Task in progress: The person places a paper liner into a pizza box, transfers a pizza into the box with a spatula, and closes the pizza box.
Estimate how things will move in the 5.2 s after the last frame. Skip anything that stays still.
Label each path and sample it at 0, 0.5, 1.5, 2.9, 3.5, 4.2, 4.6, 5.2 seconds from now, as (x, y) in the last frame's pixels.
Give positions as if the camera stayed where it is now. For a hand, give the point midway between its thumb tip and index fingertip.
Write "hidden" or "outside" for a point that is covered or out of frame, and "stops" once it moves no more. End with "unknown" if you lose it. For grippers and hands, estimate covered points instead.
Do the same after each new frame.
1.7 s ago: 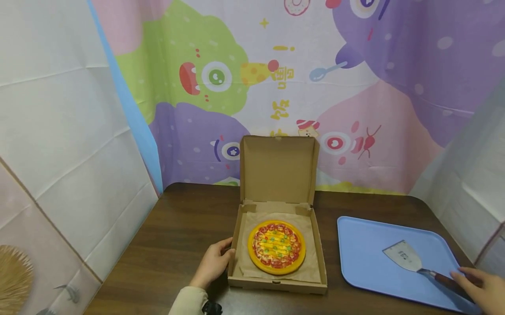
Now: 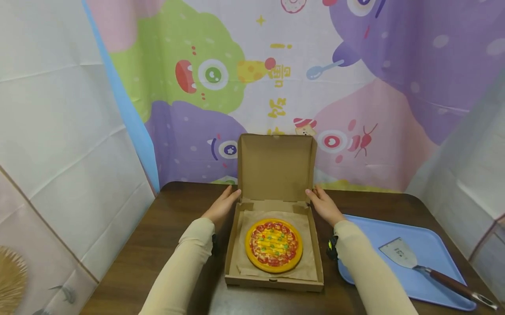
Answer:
cardboard pizza box: (275, 211) (275, 211) (276, 214) (276, 234) (276, 239) stops
left hand: (234, 186) (239, 185) (238, 191) (233, 206) (235, 214) (231, 221) (230, 219) (232, 216)

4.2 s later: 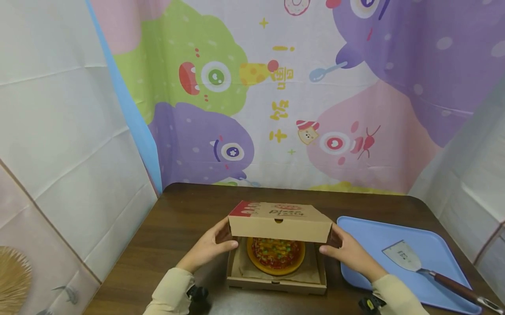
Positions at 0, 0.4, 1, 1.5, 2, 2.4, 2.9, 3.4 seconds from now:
left hand: (233, 223) (232, 221) (234, 218) (235, 226) (235, 232) (235, 236) (236, 243) (235, 248)
right hand: (315, 228) (317, 223) (316, 217) (316, 228) (314, 237) (312, 244) (311, 251) (309, 253)

